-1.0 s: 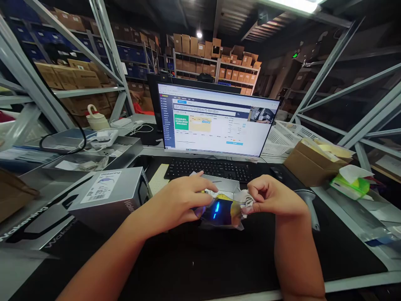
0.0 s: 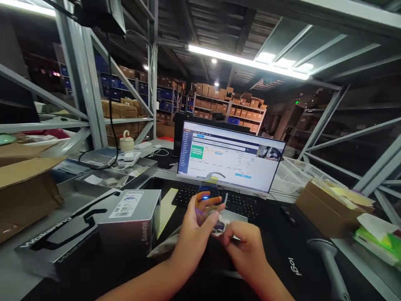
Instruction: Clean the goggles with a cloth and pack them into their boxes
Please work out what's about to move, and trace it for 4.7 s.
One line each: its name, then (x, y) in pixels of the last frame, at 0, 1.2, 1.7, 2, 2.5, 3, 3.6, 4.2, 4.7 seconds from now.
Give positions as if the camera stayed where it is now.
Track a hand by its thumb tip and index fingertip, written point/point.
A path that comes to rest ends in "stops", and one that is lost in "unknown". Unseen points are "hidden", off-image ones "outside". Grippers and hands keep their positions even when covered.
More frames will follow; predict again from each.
tinted goggles: (211, 206) (229, 218) (228, 211) (228, 209) (226, 212) (226, 211) (232, 217) (220, 209) (231, 212)
light grey cleaning cloth: (220, 227) (242, 199) (241, 213) (239, 214) (251, 207) (241, 220) (249, 230) (237, 219) (225, 220)
left hand: (216, 209)/(209, 195) (218, 227)/(234, 202) (218, 224)/(231, 200) (218, 223)/(230, 199) (211, 224)/(231, 198) (213, 223)/(225, 190) (211, 227)/(237, 203) (208, 216)/(217, 185) (216, 222)/(231, 196)
right hand: (227, 236)/(227, 250) (242, 223)/(232, 217) (235, 230)/(225, 222) (233, 233)/(222, 223) (257, 198)/(257, 196) (242, 224)/(240, 219) (256, 215)/(264, 223) (246, 216)/(254, 228) (225, 225)/(243, 236)

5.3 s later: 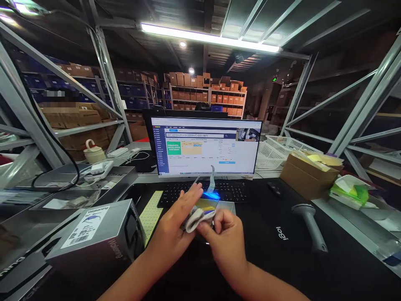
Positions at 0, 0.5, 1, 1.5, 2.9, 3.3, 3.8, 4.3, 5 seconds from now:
tinted goggles: (207, 204) (207, 212) (208, 217) (204, 205) (204, 220) (210, 232) (200, 231) (203, 239) (201, 212)
light grey cleaning cloth: (199, 219) (217, 208) (217, 218) (207, 208) (259, 183) (244, 190) (222, 237) (226, 239) (222, 213)
left hand: (196, 217)/(202, 190) (194, 222)/(209, 194) (194, 226)/(211, 194) (193, 220)/(204, 191) (183, 219)/(193, 195) (189, 223)/(200, 200) (188, 224)/(202, 206) (188, 233)/(205, 219) (187, 219)/(196, 201)
right hand: (198, 221)/(222, 230) (218, 204)/(235, 214) (217, 206)/(236, 213) (207, 213)/(227, 224) (266, 175)/(281, 169) (252, 184)/(254, 183) (225, 242)/(224, 241) (224, 245)/(234, 238) (216, 219)/(230, 216)

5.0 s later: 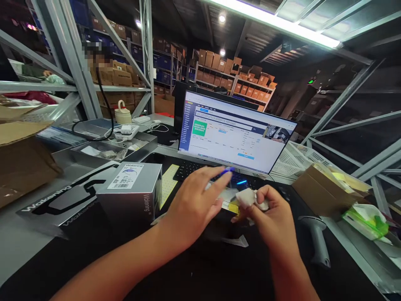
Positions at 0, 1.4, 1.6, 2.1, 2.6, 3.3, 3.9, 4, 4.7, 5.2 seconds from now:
tinted goggles: (231, 194) (240, 192) (233, 189) (216, 168) (230, 178) (239, 192) (220, 171) (219, 172) (221, 174) (226, 182)
light grey cleaning cloth: (249, 201) (280, 175) (253, 179) (241, 185) (239, 191) (231, 210) (256, 188) (252, 192) (243, 192) (224, 206)
left hand: (217, 196)/(231, 182) (225, 212)/(239, 195) (221, 207)/(234, 191) (218, 194)/(216, 170) (219, 202)/(225, 177) (228, 217)/(235, 188) (226, 195)/(215, 167) (226, 194)/(215, 167) (222, 199)/(219, 173) (211, 214)/(225, 179)
right hand: (242, 204)/(257, 206) (279, 184)/(281, 181) (255, 202)/(243, 196) (247, 205)/(236, 201) (245, 195)/(236, 179) (230, 212)/(231, 223) (266, 176)/(269, 194) (265, 177)/(270, 195) (258, 184)/(246, 187) (220, 208)/(222, 212)

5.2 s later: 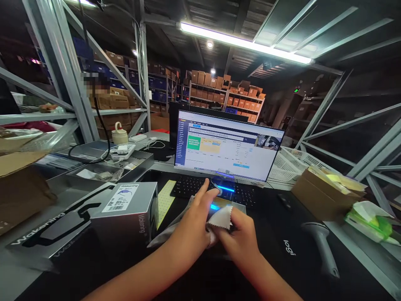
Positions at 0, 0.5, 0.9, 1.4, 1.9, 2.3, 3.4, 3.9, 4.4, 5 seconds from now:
tinted goggles: (221, 195) (226, 198) (221, 194) (228, 194) (230, 182) (233, 188) (223, 194) (228, 193) (232, 192) (231, 200)
light grey cleaning cloth: (220, 220) (230, 219) (223, 219) (231, 219) (237, 218) (235, 220) (228, 225) (227, 227) (225, 229) (247, 196)
left hand: (209, 229)/(220, 192) (226, 222)/(228, 196) (214, 224)/(220, 191) (224, 229)/(226, 198) (226, 218)/(216, 187) (225, 218)/(229, 221) (230, 219)/(231, 223) unknown
right hand: (217, 222)/(218, 226) (232, 210)/(236, 210) (219, 221)/(220, 226) (232, 208)/(245, 218) (242, 206)/(256, 220) (246, 202)/(252, 212) (233, 213)/(243, 218) unknown

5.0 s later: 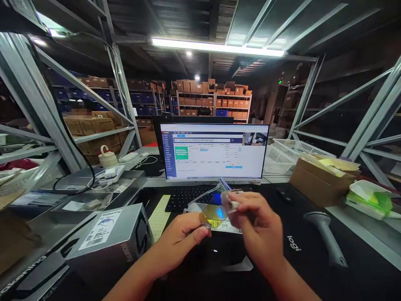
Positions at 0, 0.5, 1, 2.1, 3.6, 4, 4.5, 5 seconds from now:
tinted goggles: (216, 210) (209, 209) (199, 198) (213, 199) (209, 197) (213, 197) (220, 194) (213, 201)
light grey cleaning cloth: (229, 203) (216, 192) (213, 201) (218, 223) (223, 237) (219, 250) (209, 236) (202, 253)
left hand: (209, 226)/(208, 242) (206, 227)/(206, 240) (205, 225)/(208, 232) (205, 222)/(205, 236) (197, 220)/(200, 234) (200, 222)/(207, 227) (198, 217)/(198, 191) (189, 219)/(203, 206)
right hand: (238, 209)/(237, 213) (225, 218)/(208, 211) (213, 242)/(192, 230) (230, 200)/(223, 189) (217, 213)/(211, 214) (218, 245)/(205, 220) (211, 217)/(204, 216) (202, 230)/(202, 252)

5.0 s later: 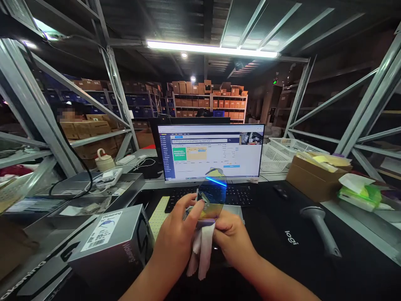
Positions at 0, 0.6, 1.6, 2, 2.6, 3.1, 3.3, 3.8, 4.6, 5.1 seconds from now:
tinted goggles: (212, 198) (217, 198) (218, 201) (217, 203) (212, 202) (212, 200) (211, 198) (205, 201) (196, 214) (200, 213)
light grey cleaning cloth: (202, 248) (228, 223) (244, 211) (239, 207) (228, 205) (223, 221) (216, 217) (205, 226) (228, 217) (201, 217)
left hand: (189, 217)/(202, 203) (205, 218)/(208, 206) (205, 219)/(204, 214) (205, 220)/(207, 213) (209, 220)/(205, 209) (209, 222)/(202, 207) (210, 222)/(201, 207) (210, 231)/(197, 207) (182, 221)/(194, 204) (185, 205)/(202, 204)
right hand: (202, 226)/(203, 247) (220, 205)/(216, 203) (232, 190)/(229, 197) (247, 193)/(237, 184) (245, 190)/(235, 182) (226, 208)/(218, 194) (216, 213)/(213, 195) (203, 228)/(192, 227) (236, 221)/(219, 215) (208, 222)/(197, 228)

